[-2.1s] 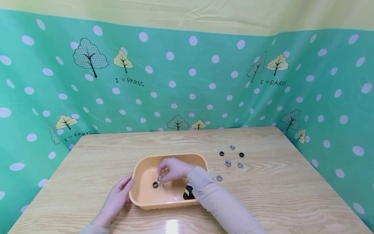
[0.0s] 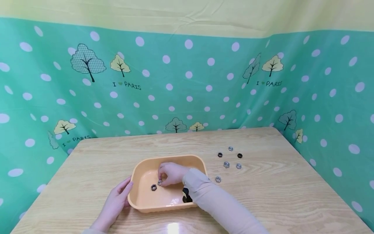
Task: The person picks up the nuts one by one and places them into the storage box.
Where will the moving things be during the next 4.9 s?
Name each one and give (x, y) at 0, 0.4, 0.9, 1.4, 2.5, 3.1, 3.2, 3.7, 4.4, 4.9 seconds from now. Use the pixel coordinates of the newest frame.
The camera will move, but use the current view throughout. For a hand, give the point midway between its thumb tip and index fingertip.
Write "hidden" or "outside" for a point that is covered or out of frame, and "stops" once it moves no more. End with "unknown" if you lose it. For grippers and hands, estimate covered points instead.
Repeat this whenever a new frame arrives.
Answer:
right hand: (158, 186) (158, 185) (155, 184) (155, 182) (165, 165) (183, 161) (186, 161) (200, 166) (213, 175) (215, 178)

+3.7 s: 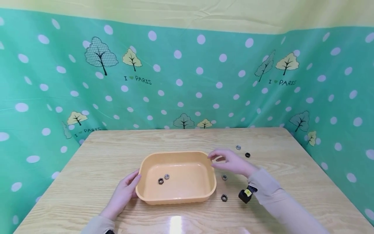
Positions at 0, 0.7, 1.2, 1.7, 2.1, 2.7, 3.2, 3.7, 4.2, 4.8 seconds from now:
right hand: (207, 163) (220, 173) (222, 176) (223, 178) (224, 180) (224, 181) (224, 182) (223, 182) stops

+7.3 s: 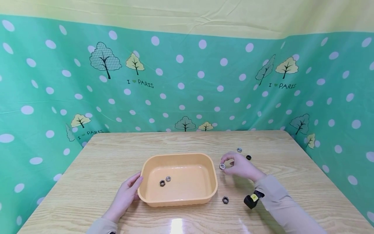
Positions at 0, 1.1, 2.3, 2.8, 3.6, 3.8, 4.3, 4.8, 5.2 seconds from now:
silver hex nut: (222, 166) (215, 159) (196, 150) (185, 151) (176, 156) (175, 158) (174, 165) (175, 172) (175, 175)
right hand: (221, 170) (212, 162) (193, 153) (182, 153) (173, 159) (172, 161) (171, 168) (173, 177) (173, 179)

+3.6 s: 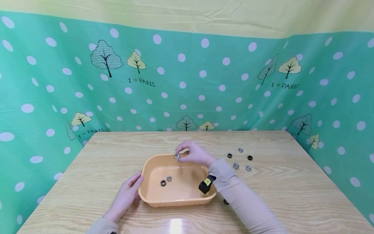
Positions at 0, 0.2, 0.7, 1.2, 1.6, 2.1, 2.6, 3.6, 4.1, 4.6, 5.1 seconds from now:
silver hex nut: (177, 156) (176, 158) (175, 165) (176, 172) (176, 175) (176, 177) stops
right hand: (174, 159) (173, 161) (172, 168) (174, 177) (174, 178) (174, 181) (175, 181) (176, 182) (173, 179) (171, 170) (175, 162)

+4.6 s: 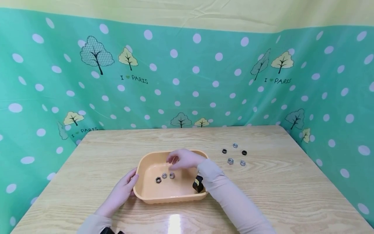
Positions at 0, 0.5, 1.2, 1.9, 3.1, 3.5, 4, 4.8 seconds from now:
right hand: (166, 168) (169, 159) (194, 159) (212, 171) (223, 194) (222, 197) stops

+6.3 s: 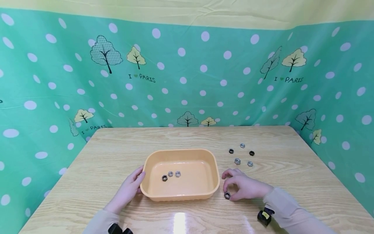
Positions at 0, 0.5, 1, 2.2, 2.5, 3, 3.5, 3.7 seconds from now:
black hex nut: (227, 196) (227, 195) (227, 190) (226, 176) (225, 174) (221, 170) (215, 167) (211, 164)
right hand: (226, 199) (227, 199) (227, 194) (225, 179) (223, 177) (219, 174) (213, 170) (210, 168)

